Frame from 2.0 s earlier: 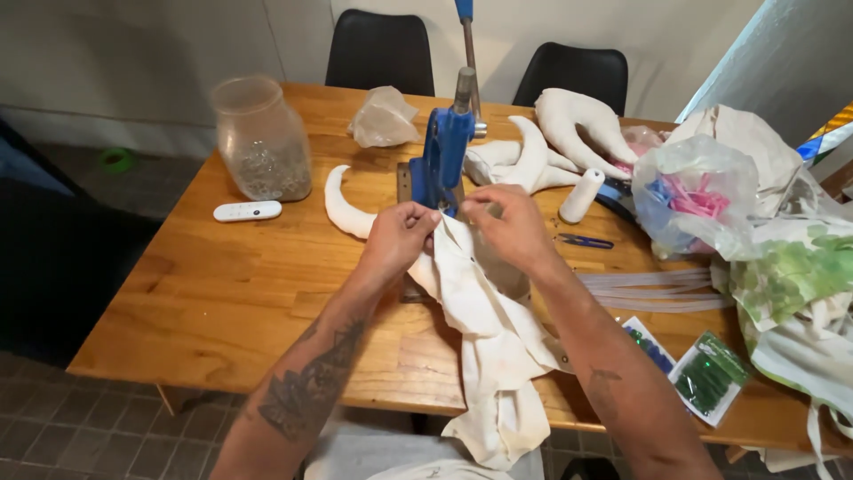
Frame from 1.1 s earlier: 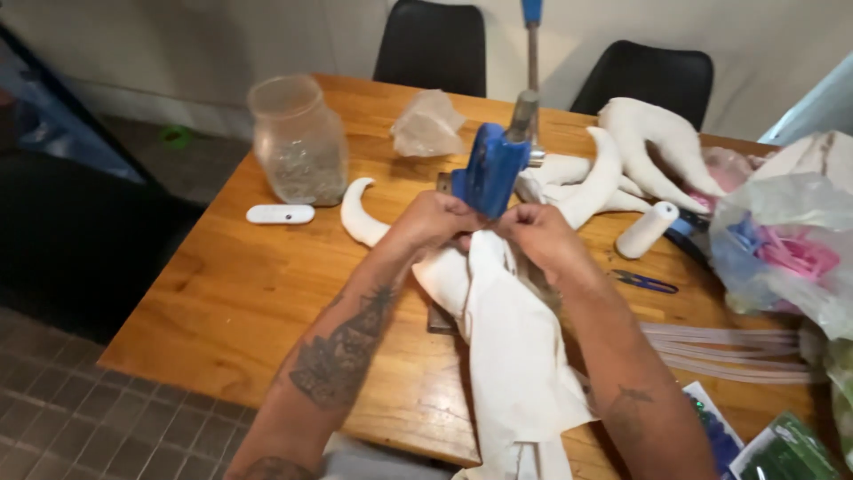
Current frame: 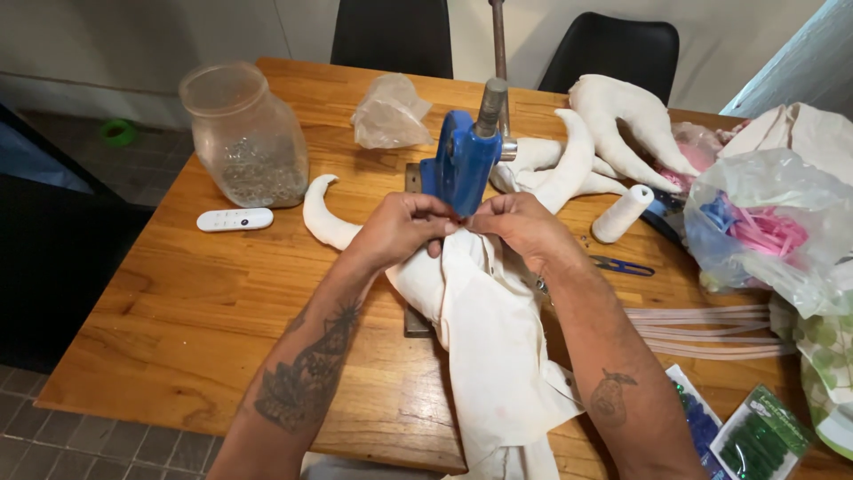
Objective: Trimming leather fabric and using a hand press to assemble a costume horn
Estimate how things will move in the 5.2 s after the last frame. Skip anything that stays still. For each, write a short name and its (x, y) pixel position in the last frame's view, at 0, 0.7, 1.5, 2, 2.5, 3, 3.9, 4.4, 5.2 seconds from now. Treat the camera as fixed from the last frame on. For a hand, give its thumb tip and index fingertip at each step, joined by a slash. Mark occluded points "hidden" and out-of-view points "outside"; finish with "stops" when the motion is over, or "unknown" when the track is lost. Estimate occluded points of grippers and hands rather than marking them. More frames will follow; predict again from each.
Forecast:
white fabric headpiece with horns: (482, 301) (483, 297) (482, 297) (483, 300) (485, 303) (497, 312) (475, 314) (471, 320) (468, 317)
hand press lever with blue grip: (500, 40) (500, 40) (500, 40) (534, 20) (548, 118) (546, 132) (536, 191) (544, 158) (500, 44)
left hand: (451, 229)/(455, 215) (458, 235)/(457, 219) (451, 233)/(454, 218) (453, 234)/(453, 225) (454, 233)/(452, 225) (512, 369)/(513, 318) (440, 274)/(452, 273) (434, 280)/(445, 274) (445, 289)/(451, 282)
right hand: (468, 225)/(471, 225) (478, 252)/(486, 220) (523, 92)/(515, 87) outside outside/(607, 72) (664, 2)/(607, 86) (617, 222)/(580, 251) (670, 131)/(596, 141) (489, 239)/(503, 226)

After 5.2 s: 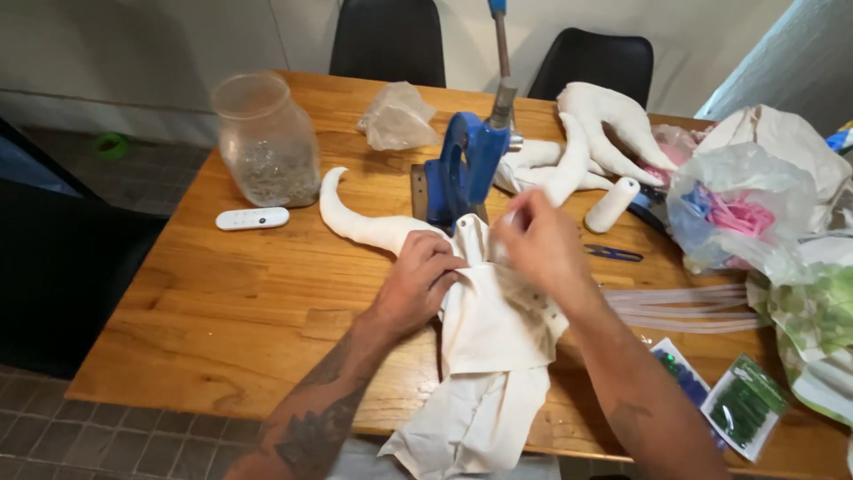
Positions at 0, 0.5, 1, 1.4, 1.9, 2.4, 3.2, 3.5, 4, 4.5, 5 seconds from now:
white fabric headpiece with horns: (482, 296) (486, 323) (484, 321) (519, 341) (524, 352) (512, 353) (497, 352) (494, 352) (507, 340) (504, 338) (510, 333)
left hand: (461, 270)/(466, 264) (479, 383)/(482, 376) (475, 277)/(466, 263) (524, 290)/(518, 276) (528, 306)/(529, 290) (534, 296)/(522, 287) (526, 287)/(517, 281) (525, 282)/(516, 279) (546, 279)/(536, 282) (542, 280)/(532, 278) (529, 304)/(579, 280)
right hand: (498, 224)/(510, 213) (480, 291)/(511, 285) (514, 271)/(512, 272) (536, 291)/(530, 284) (534, 293)/(531, 287) (541, 315)/(523, 293) (519, 323)/(517, 324) (517, 317)/(522, 318) (536, 309)/(553, 311) (535, 307)/(540, 304) (542, 314)/(547, 308)

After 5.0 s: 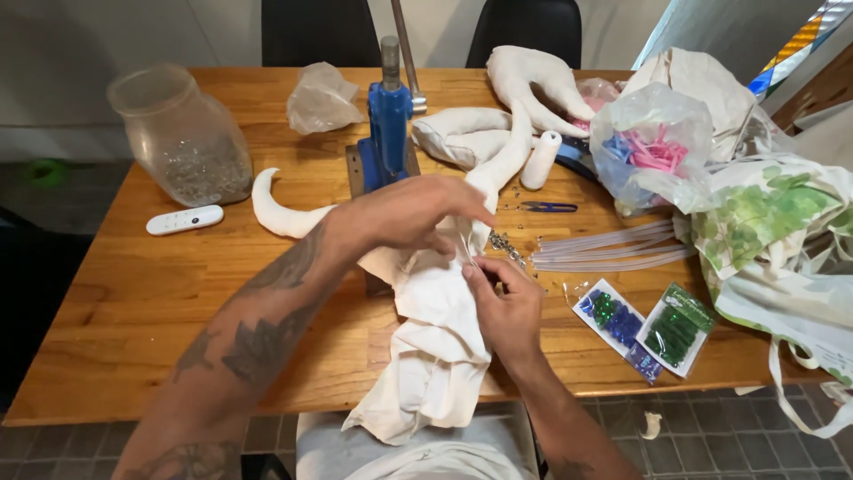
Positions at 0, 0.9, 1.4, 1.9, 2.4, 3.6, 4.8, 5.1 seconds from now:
white fabric headpiece with horns: (437, 287) (457, 292) (456, 292) (451, 290) (454, 289) (452, 291) (461, 298) (465, 299)
left hand: (450, 256)/(491, 225) (471, 254)/(469, 245) (469, 252)/(468, 244) (467, 245)/(467, 238) (467, 241)/(466, 237) (469, 244)/(469, 239) (476, 269)/(479, 264) (473, 269)/(476, 264)
right hand: (468, 265)/(471, 258) (488, 271)/(494, 261) (491, 269)/(488, 270) (475, 299)/(493, 283) (486, 268)/(492, 263) (478, 269)/(487, 259) (537, 210)/(543, 203) (552, 217)/(553, 209)

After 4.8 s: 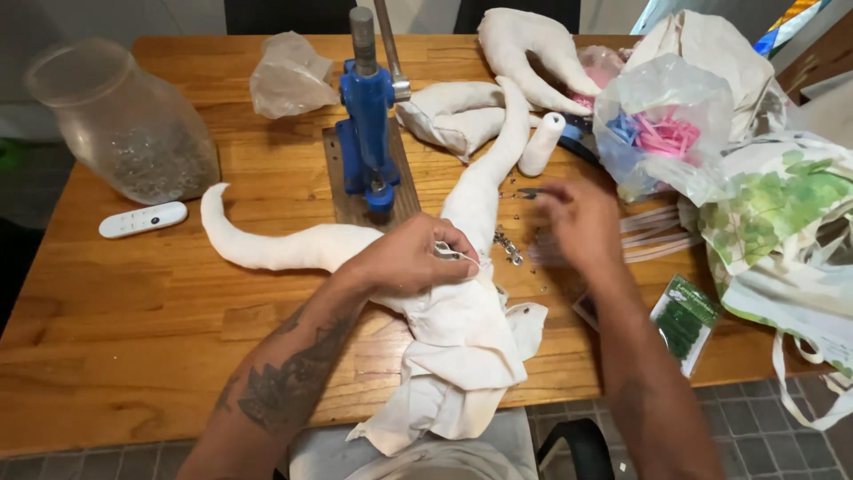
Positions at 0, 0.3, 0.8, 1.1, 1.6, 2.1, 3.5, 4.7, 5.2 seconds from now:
white fabric headpiece with horns: (456, 307) (460, 307) (449, 308) (437, 308) (437, 310) (438, 312) (436, 312) (446, 309) (447, 314)
blue thread snips: (538, 193) (542, 192) (502, 327) (481, 314) (482, 312) (482, 312) (481, 305) (502, 293) (504, 292)
right hand: (536, 200)/(542, 191) (550, 202)/(551, 193) (488, 343)/(501, 303) (464, 317)/(483, 289) (474, 307)/(487, 289) (472, 306)/(485, 288) (472, 307)/(485, 285) (481, 287)/(487, 276) (482, 288)/(483, 279)

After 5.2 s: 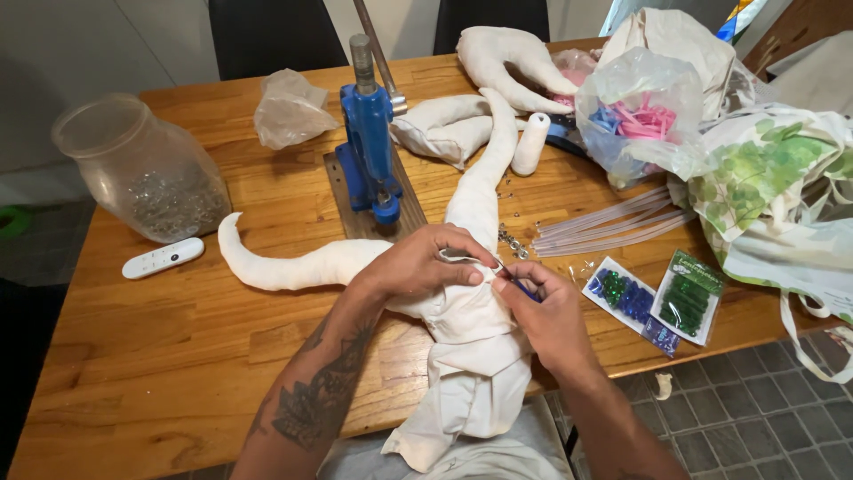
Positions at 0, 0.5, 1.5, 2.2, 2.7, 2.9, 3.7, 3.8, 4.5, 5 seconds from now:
white fabric headpiece with horns: (467, 309) (469, 312) (477, 329) stops
blue thread snips: (517, 283) (521, 280) (514, 290) (509, 293) (504, 292) (502, 292) (504, 293) (524, 295) (521, 308) (520, 307)
left hand: (486, 284)/(494, 265) (481, 279)/(479, 280) (488, 276)/(488, 280) (490, 280)/(489, 275) (488, 280)/(487, 277) (489, 280)/(487, 278) (489, 281)/(487, 279) (491, 280)/(489, 278) (483, 281)/(489, 284) (484, 282)/(488, 285)
right hand: (496, 282)/(495, 274) (493, 279)/(495, 269) (512, 301)/(507, 278) (508, 303)/(505, 282) (510, 303)/(510, 284) (506, 305)/(506, 283) (508, 305)/(510, 292) (517, 302)/(520, 287) (502, 312)/(504, 300) (500, 313)/(505, 298)

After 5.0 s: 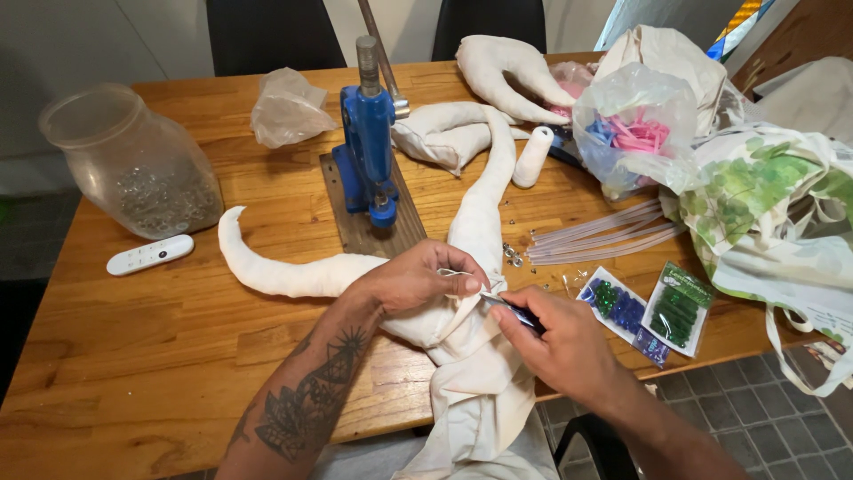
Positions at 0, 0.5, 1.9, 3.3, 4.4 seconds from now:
white fabric headpiece with horns: (472, 333) (471, 334) (467, 334) (479, 304) (502, 323)
blue thread snips: (516, 312) (520, 305) (497, 305) (507, 237) (493, 349)
left hand: (481, 285)/(484, 289) (487, 288)/(485, 290) (478, 286)/(482, 295) (433, 290)/(437, 288) (462, 323)/(466, 323)
right hand: (496, 317)/(501, 302) (499, 308)/(496, 302) (491, 311)/(500, 293) (499, 247)/(494, 235) (488, 359)/(494, 331)

